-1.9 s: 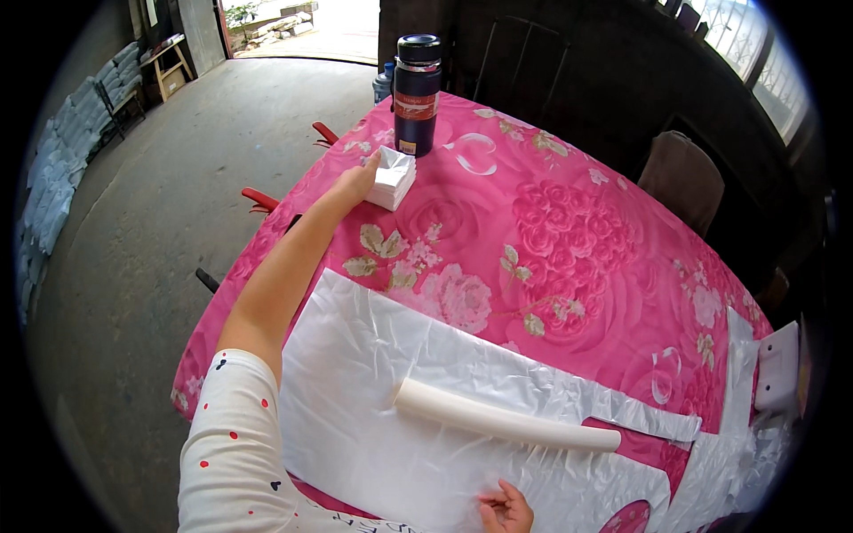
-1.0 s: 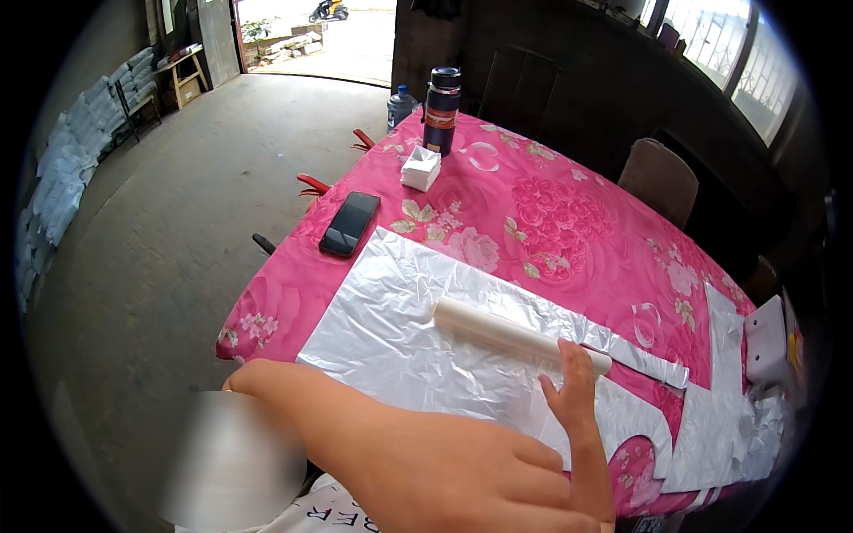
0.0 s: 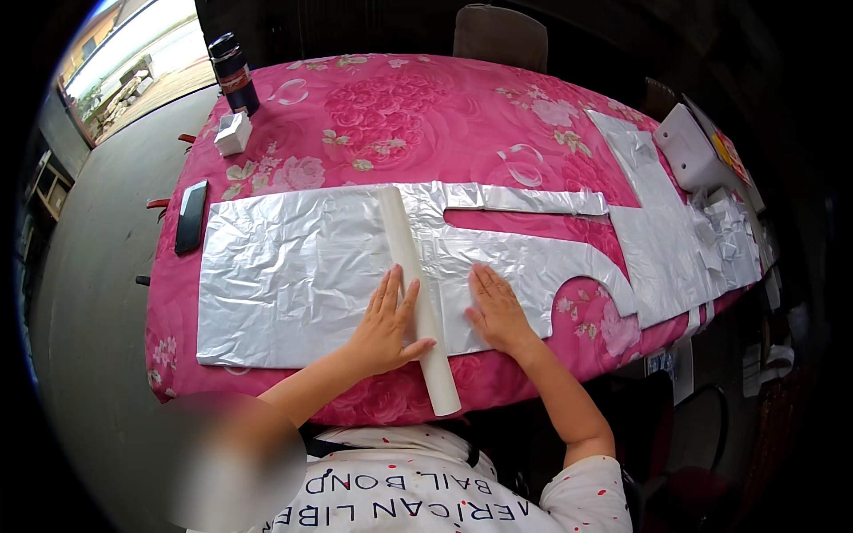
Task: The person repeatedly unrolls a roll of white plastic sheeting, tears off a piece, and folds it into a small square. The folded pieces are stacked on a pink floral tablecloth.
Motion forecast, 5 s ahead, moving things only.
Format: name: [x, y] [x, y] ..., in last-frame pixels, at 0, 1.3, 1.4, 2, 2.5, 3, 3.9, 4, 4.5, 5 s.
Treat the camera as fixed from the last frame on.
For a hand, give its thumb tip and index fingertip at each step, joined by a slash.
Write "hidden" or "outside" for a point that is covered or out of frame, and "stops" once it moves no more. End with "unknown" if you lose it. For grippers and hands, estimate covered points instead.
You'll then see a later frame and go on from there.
white rolling tube: [418, 298] [433, 291] [432, 294] [439, 300] [435, 298] [435, 298] [435, 298] [435, 298] [435, 298] [366, 301]
thin white plastic sheet: [393, 273] [376, 284] [347, 287] [327, 279] [331, 279] [341, 278] [317, 277] [316, 276] [324, 277] [305, 281]
left hand: [430, 342]/[412, 280] [355, 307]/[358, 311] [292, 304]/[295, 308] [406, 302]/[409, 267] [422, 309]/[417, 270] [421, 309]/[416, 270] [427, 312]/[421, 271] [426, 309]/[421, 268] [376, 188]/[397, 208] [237, 238]/[271, 247]
right hand: [469, 309]/[475, 273] [406, 392]/[410, 355] [419, 399]/[429, 362] [445, 407]/[466, 392] [441, 289]/[450, 298] [505, 183]/[498, 179] [225, 321]/[225, 293] [228, 355]/[218, 320] [465, 339]/[462, 317] [336, 396]/[320, 356]

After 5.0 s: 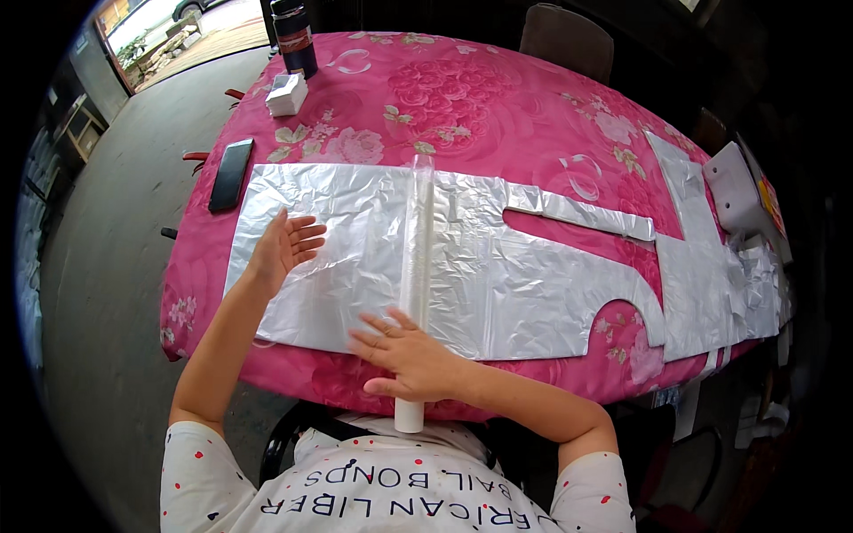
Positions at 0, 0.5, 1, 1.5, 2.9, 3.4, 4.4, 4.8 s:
white rolling tube: [414, 293] [319, 290] [265, 290] [354, 273] [375, 275] [371, 302] [357, 376] [346, 412]
thin white plastic sheet: [346, 260] [317, 263] [289, 257] [388, 216] [400, 215] [392, 250] [387, 334] [504, 267]
left hand: [282, 205]/[316, 219] [228, 329]/[249, 320] [287, 386]/[260, 342] [332, 381]/[375, 353] [308, 413]/[370, 425] [363, 340]/[372, 346] [332, 423]/[341, 421] [307, 455]/[316, 441]
right hand: [366, 386]/[354, 341] [325, 319]/[306, 287] [266, 266]/[268, 219] [349, 221]/[345, 199] [363, 390]/[347, 360] [361, 377]/[361, 357] [437, 266]/[439, 270] [565, 215]/[563, 219]

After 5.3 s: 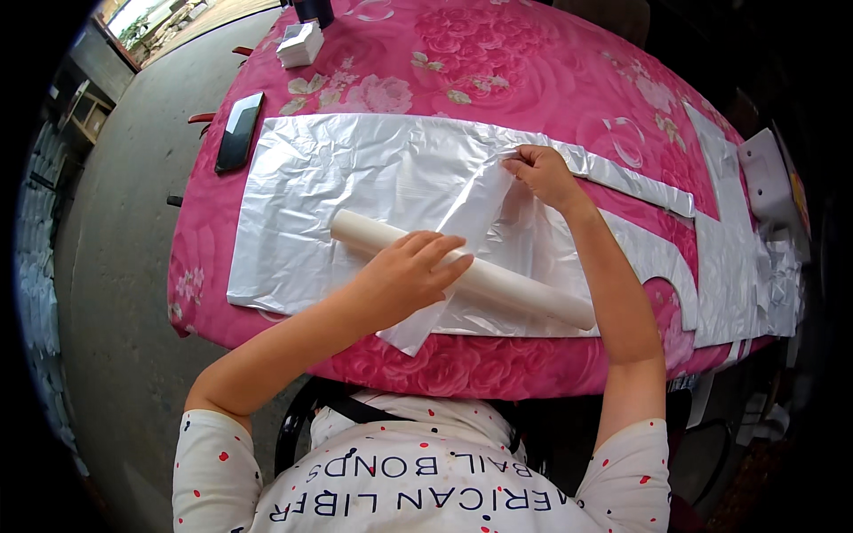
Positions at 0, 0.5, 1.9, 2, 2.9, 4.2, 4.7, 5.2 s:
white rolling tube: [467, 273] [477, 181] stops
thin white plastic sheet: [457, 247] [450, 250] [456, 280] [458, 288] [464, 262] [458, 294] [458, 264] [458, 263]
left hand: [447, 296]/[465, 261] [455, 385]/[456, 316] [420, 382]/[456, 364] [428, 378]/[460, 364] [436, 297]/[437, 257] [425, 328]/[453, 306] [442, 276]/[427, 231] [464, 294]/[467, 243]
right hand: [506, 164]/[505, 166] [487, 210]/[491, 177] [500, 256]/[475, 225] [490, 312]/[461, 287] [483, 277]/[485, 291] [478, 318]/[462, 308] [479, 275]/[480, 277] [477, 268]/[480, 278]

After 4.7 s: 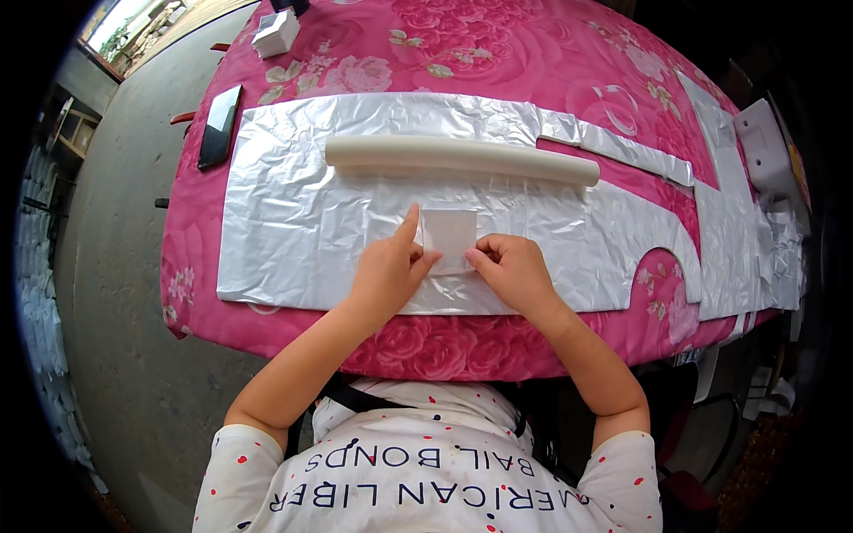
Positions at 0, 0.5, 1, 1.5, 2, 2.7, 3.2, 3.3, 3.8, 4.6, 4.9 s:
thin white plastic sheet: [449, 243] [449, 241] [448, 242] [449, 240] [362, 345] [364, 349] [359, 378] [358, 387] [367, 341] [381, 345] [370, 335]
left hand: [433, 255]/[414, 209] [456, 273]/[456, 220] [478, 296]/[446, 215] [424, 332]/[428, 284] [350, 382]/[363, 381] [353, 383]/[362, 375] [358, 402]/[353, 401] [357, 407]/[352, 402] [360, 356]/[376, 353] [354, 342]/[368, 341] [337, 328]/[358, 333]
right hand: [472, 252]/[473, 254] [470, 245]/[474, 256] [466, 253]/[475, 258] [451, 247]/[451, 222] [333, 382]/[318, 326] [367, 365]/[346, 317] [357, 391]/[324, 357] [364, 395]/[349, 382] [382, 337]/[384, 326] [391, 347]/[395, 336] [395, 336]/[403, 332]

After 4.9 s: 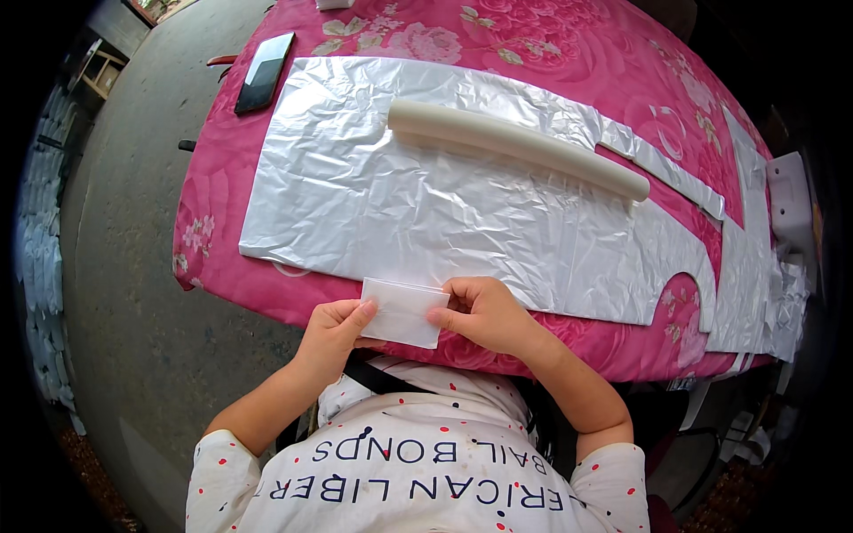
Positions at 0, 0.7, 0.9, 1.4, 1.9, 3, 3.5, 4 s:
thin white plastic sheet: [403, 313] [411, 325] [414, 339] [425, 391] [438, 382] [458, 345] [463, 351] [449, 314]
left hand: [369, 301]/[389, 309] [376, 317]/[394, 322] [395, 351]/[407, 333] [410, 362]/[423, 349] [420, 354]/[430, 330] [417, 346]/[428, 335] [421, 353]/[432, 343] [423, 343]/[425, 340]
right hand: [431, 318]/[437, 314] [433, 328]/[436, 307] [430, 344]/[426, 325] [456, 369]/[445, 370] [453, 366]/[450, 352] unknown

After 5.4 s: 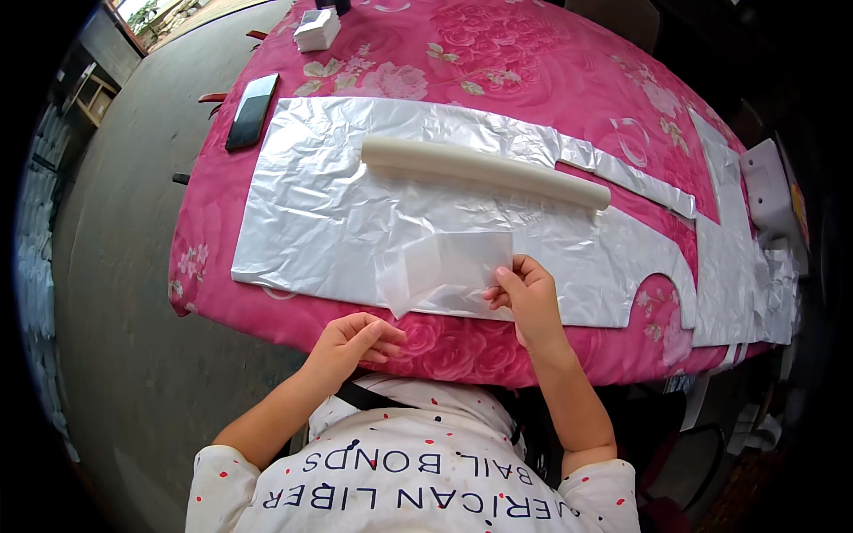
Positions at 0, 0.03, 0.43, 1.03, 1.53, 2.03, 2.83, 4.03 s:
thin white plastic sheet: [449, 269] [456, 260] [472, 252] [466, 252] [467, 250] [463, 252] [465, 259] [451, 274]
left hand: [378, 323]/[396, 335] [378, 322]/[394, 333] [409, 341]/[417, 322] [454, 299]/[443, 242] [468, 360]/[472, 307] [466, 368]/[461, 309] [434, 317]/[452, 288] [424, 304]/[430, 282]
right hand: [490, 282]/[487, 273] [502, 273]/[495, 268] [452, 363]/[445, 361] [464, 296]/[483, 250] [493, 299]/[491, 263] [449, 296]/[427, 259] [490, 287]/[465, 264] [472, 293]/[470, 287]

